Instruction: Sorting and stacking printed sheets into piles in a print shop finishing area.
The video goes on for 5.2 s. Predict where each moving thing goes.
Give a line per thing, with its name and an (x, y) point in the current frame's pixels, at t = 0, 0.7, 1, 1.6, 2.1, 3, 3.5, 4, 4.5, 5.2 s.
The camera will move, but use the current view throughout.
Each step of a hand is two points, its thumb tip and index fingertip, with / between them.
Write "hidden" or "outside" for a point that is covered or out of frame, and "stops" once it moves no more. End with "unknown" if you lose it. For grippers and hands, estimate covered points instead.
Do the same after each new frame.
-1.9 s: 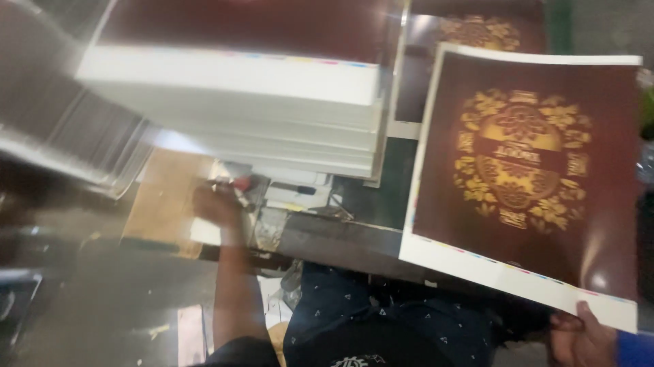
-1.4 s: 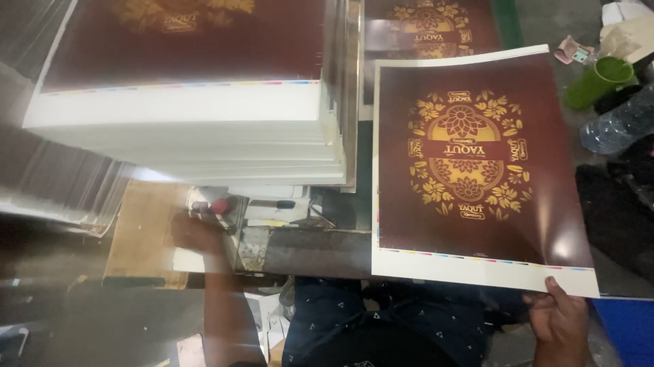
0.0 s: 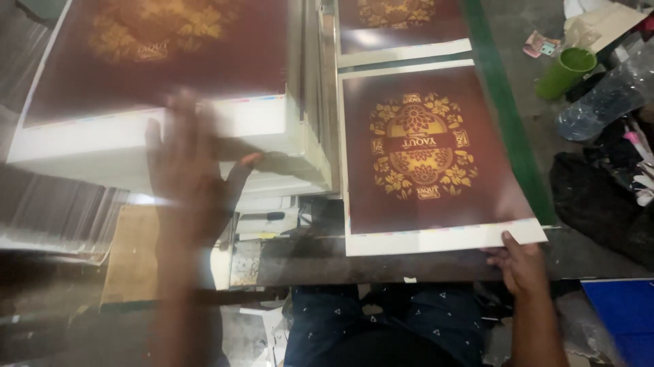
maroon and gold printed sheet: (421, 148) (392, 3) (392, 3) (392, 3) (392, 3) (392, 3) (392, 3) (392, 3) hidden hidden
maroon and gold printed sheet: (163, 25) (172, 5) (233, 19) (333, 57) (450, 139) (426, 163) (414, 133) (416, 101) stops
maroon and gold printed sheet: hidden (248, 72) (248, 72) (248, 72) (248, 72) (176, 33) (165, 34) (206, 38) (310, 44) (452, 153)
left hand: (257, 158)/(204, 100) (169, 104)/(169, 108) (341, 172)/(332, 150) (350, 310)/(324, 245) (243, 163)/(206, 105) (241, 168)/(233, 141) (236, 169)/(230, 146) (313, 177)/(299, 156) (355, 253)/(335, 200) (229, 152)/(209, 130)
right hand: (506, 234)/(503, 228) (482, 221)/(484, 209) (417, 197)/(409, 178) (473, 194)/(470, 185) (545, 263)/(550, 250) (515, 262)/(514, 249) (493, 208)/(488, 202) (431, 206)/(424, 189) (435, 180)/(432, 155) (542, 272)/(546, 266)

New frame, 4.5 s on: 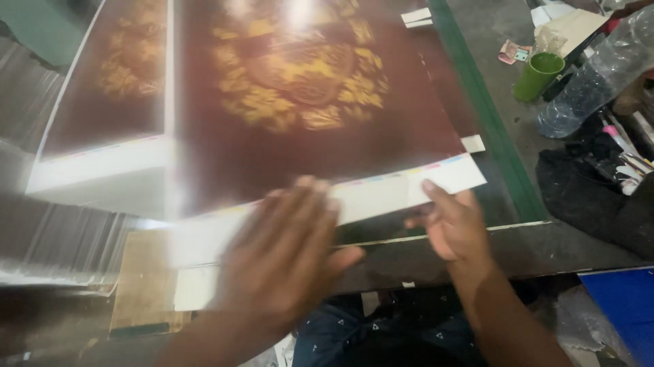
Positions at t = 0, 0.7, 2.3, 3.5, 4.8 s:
maroon and gold printed sheet: (301, 66) (443, 159) (402, 130) stops
maroon and gold printed sheet: (123, 56) (123, 56) (185, 75) hidden (409, 152)
left hand: (354, 255)/(333, 206) (232, 168)/(212, 148) (245, 181)/(235, 167) (199, 228)/(184, 235) (242, 161)/(190, 111)
right hand: (429, 185)/(425, 162) (545, 272)/(548, 266) (482, 232)/(480, 223) unknown

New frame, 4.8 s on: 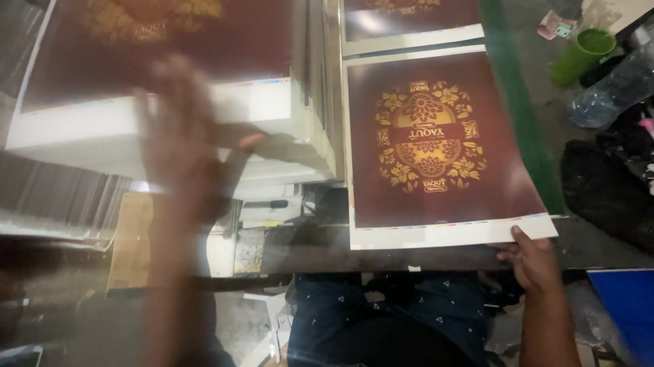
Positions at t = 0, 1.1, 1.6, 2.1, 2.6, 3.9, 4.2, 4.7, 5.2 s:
maroon and gold printed sheet: (429, 138) (470, 37) (470, 37) (470, 37) (470, 37) (470, 37) hidden hidden hidden
maroon and gold printed sheet: (158, 20) (245, 18) (364, 71) (455, 136) (436, 160) outside stops
maroon and gold printed sheet: hidden outside outside outside (170, 19) (264, 20) (328, 21) (442, 121) (449, 153)
maroon and gold printed sheet: hidden hidden hidden hidden hidden (55, 13) (55, 13) (55, 13) (156, 2)
left hand: (251, 139)/(196, 80) (383, 189)/(373, 158) (284, 222)/(253, 174) (233, 142)/(198, 98) (201, 133)/(204, 121) (386, 203)/(381, 172) (367, 256)/(342, 205) (246, 157)/(208, 95) (180, 101)/(184, 100)
right hand: (516, 229)/(514, 218) (410, 197)/(392, 180) (494, 204)/(492, 190) (559, 260)/(564, 252) (539, 265)/(541, 253) (422, 204)/(411, 188) (458, 182)/(441, 182) (537, 245)/(541, 230) (546, 268)/(547, 255)

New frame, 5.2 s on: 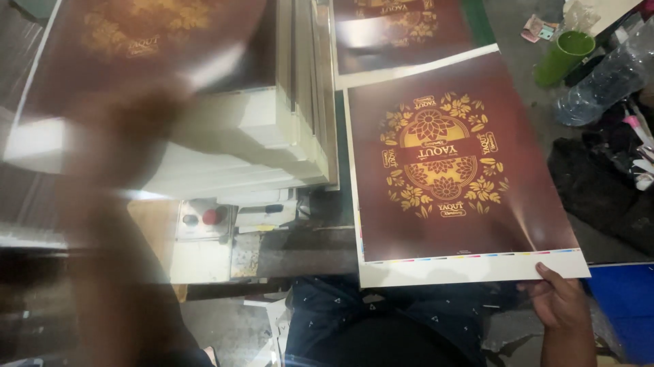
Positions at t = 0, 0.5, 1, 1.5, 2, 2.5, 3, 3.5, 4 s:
maroon and gold printed sheet: (441, 155) (419, 142) (375, 18) stops
maroon and gold printed sheet: (148, 20) (154, 38) (167, 27) (255, 45) (364, 107) (429, 166) (423, 195) (412, 167) (411, 102)
maroon and gold printed sheet: (240, 66) (240, 66) (240, 66) (240, 66) (240, 66) (240, 66) (240, 66) (124, 66) (140, 4)
left hand: (175, 113)/(178, 112) (223, 138)/(217, 129) (222, 159)/(216, 146) (402, 237)/(397, 203) (215, 232)/(195, 212) (214, 165)/(163, 127) (211, 138)/(178, 121) (212, 151)/(192, 134) (190, 143)/(191, 128)
right hand: (542, 266)/(542, 253) (507, 227)/(506, 218) (489, 219)/(484, 212) (418, 198)/(402, 185) (487, 241)/(493, 227) (534, 301)/(541, 295) (526, 300)/(536, 285) (501, 240)/(503, 230) (482, 171)/(479, 167)

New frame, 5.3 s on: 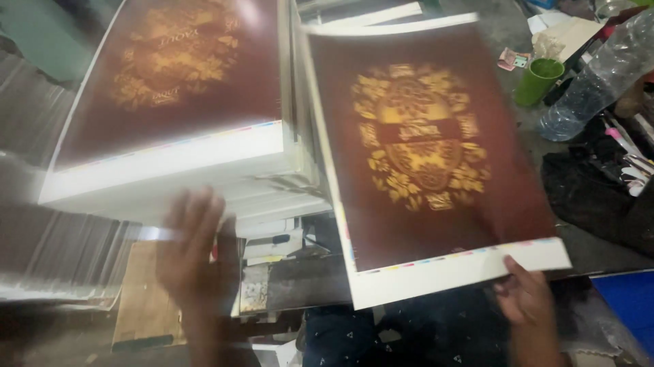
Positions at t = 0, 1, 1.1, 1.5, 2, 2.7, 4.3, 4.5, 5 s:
maroon and gold printed sheet: (421, 138) (414, 159) (414, 153) (390, 49) (390, 49) (390, 49) (390, 49) (390, 49) hidden
maroon and gold printed sheet: (179, 49) (183, 71) (183, 72) (191, 77) (311, 88) (440, 152) (402, 30) stops
maroon and gold printed sheet: hidden hidden hidden (70, 137) (70, 137) (70, 137) (234, 98) (301, 108) (339, 123)
left hand: (230, 220)/(221, 207) (235, 168)/(221, 150) (229, 168)/(220, 153) (216, 170)/(215, 169) (412, 272)/(401, 239) (257, 184)/(217, 141) (313, 218)/(298, 203) (394, 228)/(372, 212) (147, 282)/(113, 275)
right hand: (509, 260)/(513, 249) (490, 234)/(492, 225) (487, 223)/(487, 217) (467, 237)/(465, 224) (425, 210)/(415, 196) (541, 267)/(548, 255) (474, 234)/(469, 218) (438, 230)/(424, 222) (492, 222)/(491, 209)

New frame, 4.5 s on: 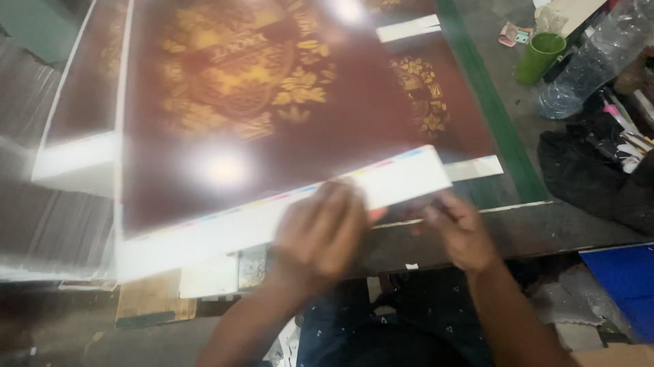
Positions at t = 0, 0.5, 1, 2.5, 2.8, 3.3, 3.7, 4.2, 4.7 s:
maroon and gold printed sheet: (245, 66) (309, 95) (439, 123) (383, 127) (409, 38) stops
maroon and gold printed sheet: (92, 71) (92, 71) (92, 71) (92, 71) (149, 47) (231, 50) (305, 76) (422, 147) (413, 154)
maroon and gold printed sheet: hidden hidden hidden hidden hidden (128, 41) (128, 41) (128, 41) (159, 65)
left hand: (374, 204)/(352, 188) (136, 256)/(103, 250) (206, 230)/(196, 241) (237, 187)/(191, 145) (182, 178)/(179, 166) (356, 201)/(343, 186) unknown
right hand: (428, 211)/(415, 204) (485, 203)/(484, 191) (576, 227)/(571, 224) (483, 198)/(482, 191) (475, 214)/(482, 202) (378, 211)/(367, 184) (447, 194)/(444, 182) (522, 259)/(527, 246) (494, 244)/(501, 229)

